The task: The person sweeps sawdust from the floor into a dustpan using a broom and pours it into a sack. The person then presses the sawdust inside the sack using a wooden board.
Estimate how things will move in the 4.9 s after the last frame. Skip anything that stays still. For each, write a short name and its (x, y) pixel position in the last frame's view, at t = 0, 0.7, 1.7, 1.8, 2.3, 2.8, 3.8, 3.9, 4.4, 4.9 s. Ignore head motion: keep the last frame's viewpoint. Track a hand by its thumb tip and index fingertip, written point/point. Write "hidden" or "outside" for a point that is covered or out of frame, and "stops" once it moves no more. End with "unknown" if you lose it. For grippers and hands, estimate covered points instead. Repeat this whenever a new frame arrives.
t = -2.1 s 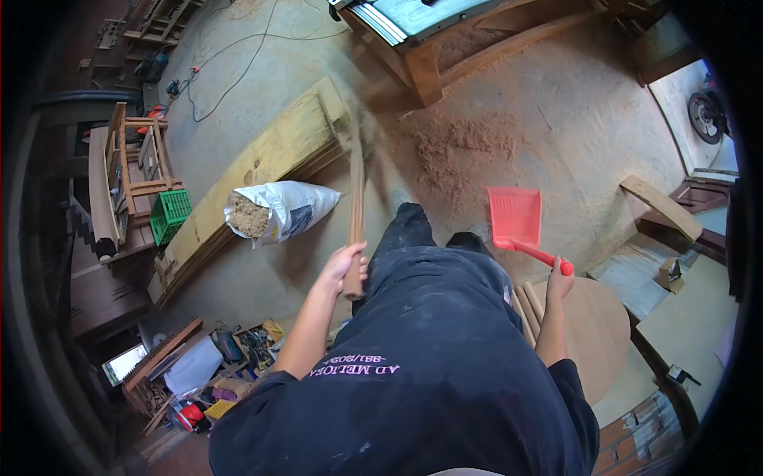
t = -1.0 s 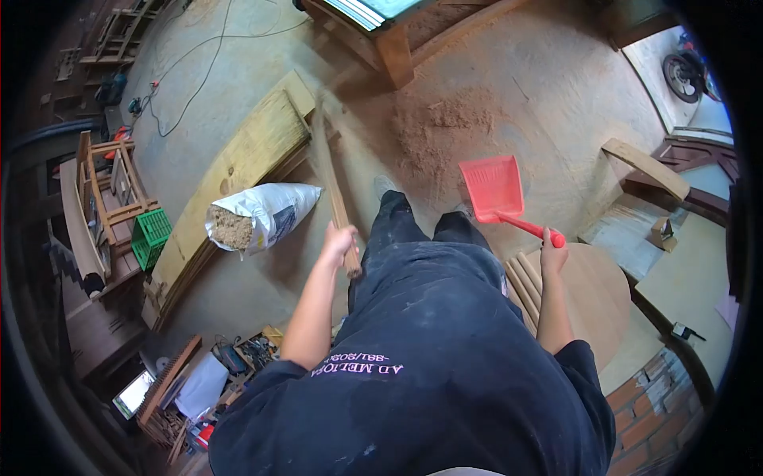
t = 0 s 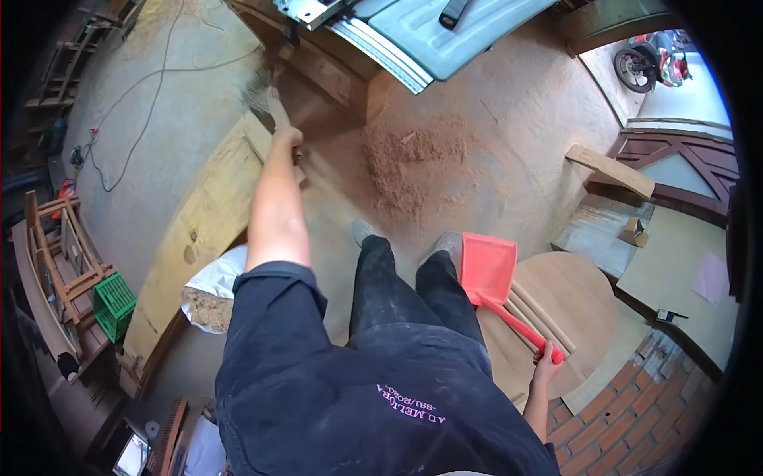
straw broom: (277, 113) (360, 243) (370, 196) (399, 231) (318, 193) (349, 186) (347, 282) (349, 300) (316, 296) (441, 244)
red long-handled dustpan: (488, 274) (483, 252) (506, 298) (499, 288) (503, 240) (507, 277) (509, 261) (508, 266) (495, 269) (524, 238)
left hand: (300, 138)/(297, 141) (359, 326)/(341, 295) (370, 255)/(368, 251) (392, 298)/(381, 286) (331, 257)/(326, 255) (362, 226)/(358, 225) (368, 318)/(358, 312) (366, 332)/(355, 326) (337, 274)/(338, 275) (462, 260)/(456, 259)
right hand: (550, 340)/(547, 342) (542, 300)/(541, 301) (549, 337)/(550, 337) (546, 325)/(547, 325) (551, 305)/(553, 302) (553, 335)/(553, 334) (562, 304)/(561, 302) (562, 301)/(562, 301) (566, 295)/(564, 297) (594, 261)/(592, 261)

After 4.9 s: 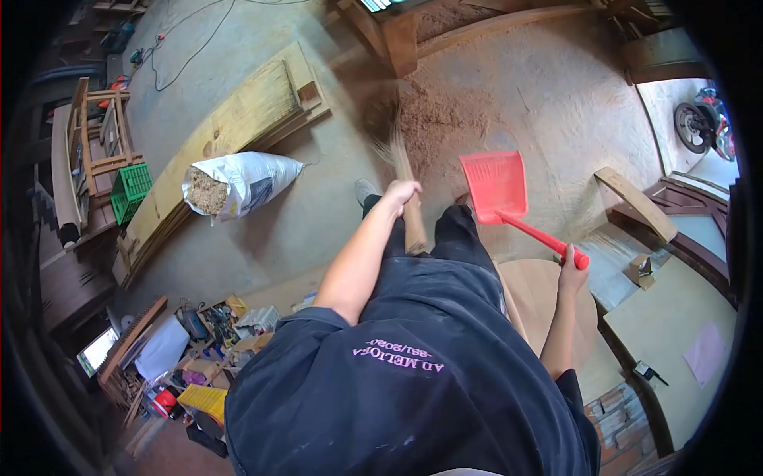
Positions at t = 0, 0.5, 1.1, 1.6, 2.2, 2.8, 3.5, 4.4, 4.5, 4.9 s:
straw broom: (402, 167) (332, 102) (376, 158) (326, 209) (402, 187) (514, 199) (501, 184) (531, 198) (556, 171) (529, 166)
red long-handled dustpan: (495, 192) (518, 186) (493, 206) (502, 142) (568, 197) (583, 145) (586, 140) (584, 99) (583, 96) (565, 86)
left hand: (419, 188)/(415, 187) (343, 115)/(342, 120) (380, 213)/(369, 201) (344, 266)/(336, 262) (432, 216)/(423, 210) (532, 248)/(507, 230) (536, 202)/(524, 201) (560, 196)/(551, 198) (589, 180)/(572, 182) (571, 195)/(552, 189)
right hand: (572, 246)/(570, 248) (576, 250)/(578, 252) (566, 234)/(567, 239) (581, 186)/(581, 187) (638, 236)/(636, 240) (634, 157)/(634, 156) (647, 135)/(646, 134) (625, 88)/(624, 82) (616, 86)/(613, 79) (585, 82)/(584, 78)

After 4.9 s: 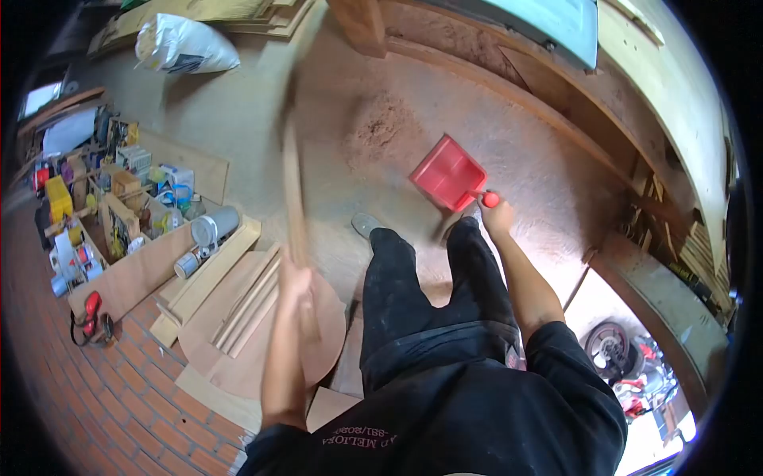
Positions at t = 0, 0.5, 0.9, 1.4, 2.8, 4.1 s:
straw broom: (293, 202) (345, 177) (388, 217) (406, 249) (368, 267) (409, 284)
red long-handled dustpan: (451, 176) (448, 170) (445, 156) (455, 167) (474, 205) (490, 227)
left hand: (309, 264)/(299, 242) (347, 216)/(334, 192) (373, 298)/(361, 260) (368, 336)/(370, 296) (335, 360)/(330, 327) (385, 359)/(376, 321)
right hand: (480, 196)/(489, 192) (475, 199)/(481, 194) (468, 180)/(475, 174) (462, 176)/(468, 171) (497, 233)/(502, 227) (509, 253)/(514, 245)

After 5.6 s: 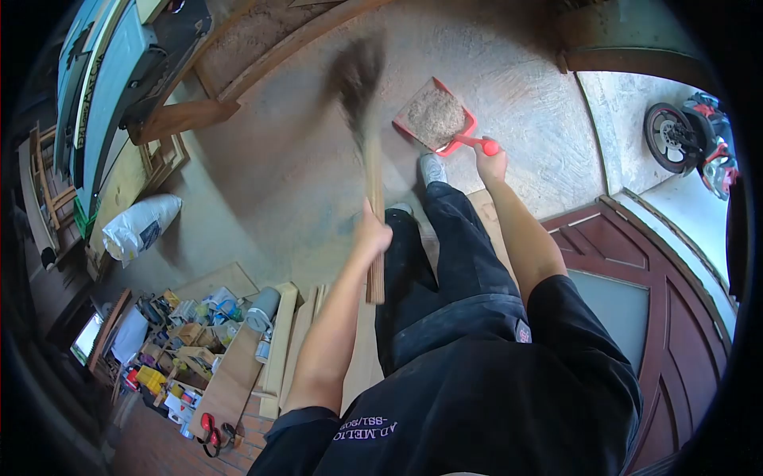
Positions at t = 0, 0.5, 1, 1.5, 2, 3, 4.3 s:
straw broom: (373, 173) (371, 224) (370, 211) (397, 231) (415, 211) (466, 128) (449, 150)
red long-handled dustpan: (438, 119) (452, 120) (465, 123) (465, 123) (467, 125) (540, 166) (547, 161)
left hand: (381, 228)/(361, 196) (359, 321)/(346, 277) (404, 247)/(389, 237) (391, 331)/(374, 290) (426, 283)/(406, 253) (458, 189)/(452, 146) (457, 212)/(440, 181)
right hand: (478, 144)/(485, 139) (496, 148)/(500, 143) (507, 141)/(507, 131) (503, 138)/(505, 128) (509, 155)/(511, 145) (564, 219)/(567, 214) (568, 204)/(571, 198)

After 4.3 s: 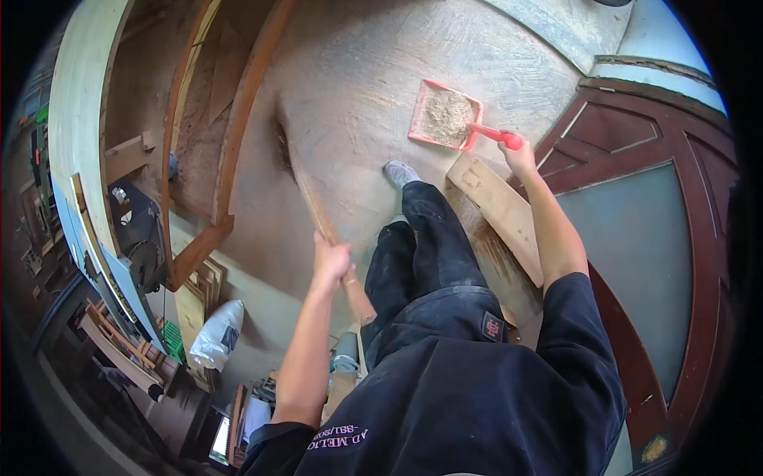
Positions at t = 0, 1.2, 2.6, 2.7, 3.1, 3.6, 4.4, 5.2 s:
straw broom: (316, 208) (349, 203) (287, 427) (292, 430) (271, 432) (235, 428) (227, 425) (194, 399)
red long-handled dustpan: (448, 118) (424, 121) (237, 353) (235, 375) (221, 409) (196, 410) (193, 405) (180, 400)
left hand: (349, 251)/(330, 232) (365, 256)/(340, 226) (333, 403)/(332, 399) (335, 404)/(334, 399) (303, 407)/(305, 406) (261, 410)/(263, 410) (244, 413)/(244, 413) (204, 395)/(204, 395)
right hand: (501, 142)/(503, 132) (470, 140)/(478, 133) (200, 340)/(205, 330) (189, 365)/(194, 357) (164, 405)/(166, 398) (158, 411)/(157, 402) (161, 408)/(159, 403) (164, 398)/(160, 396)

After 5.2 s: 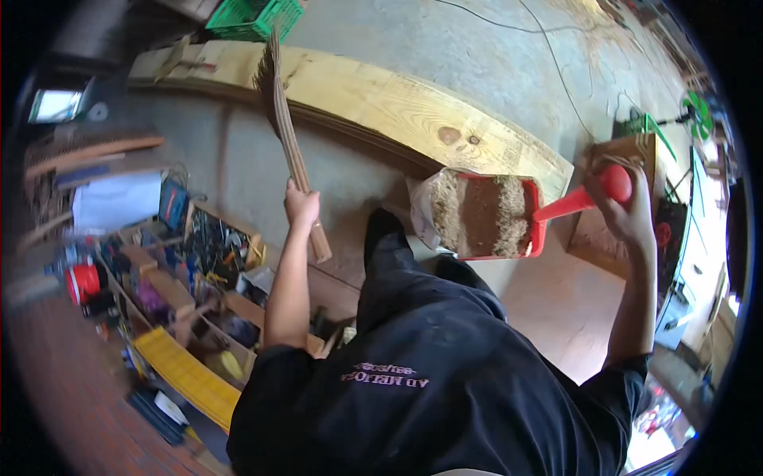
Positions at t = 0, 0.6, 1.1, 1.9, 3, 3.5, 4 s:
straw broom: (291, 149) (359, 99) (368, 110) (380, 153) stops
red long-handled dustpan: (498, 217) (472, 179) (479, 185) (509, 230) (469, 259) (472, 247) (465, 248)
white sack of sawdust: (434, 212) (434, 212) (434, 212) (443, 215) (438, 233) stops
left hand: (315, 192)/(301, 183) (369, 157)/(361, 155) (377, 176)/(371, 173) (434, 235)/(430, 238) (427, 264)/(423, 263) (427, 234)/(426, 234) (426, 225)/(424, 225)
right hand: (592, 184)/(602, 164) (614, 199)/(614, 207) (621, 228)/(615, 230) (609, 205)/(606, 224) (575, 239)/(570, 243) (535, 275)/(532, 285) (450, 304)/(460, 315)

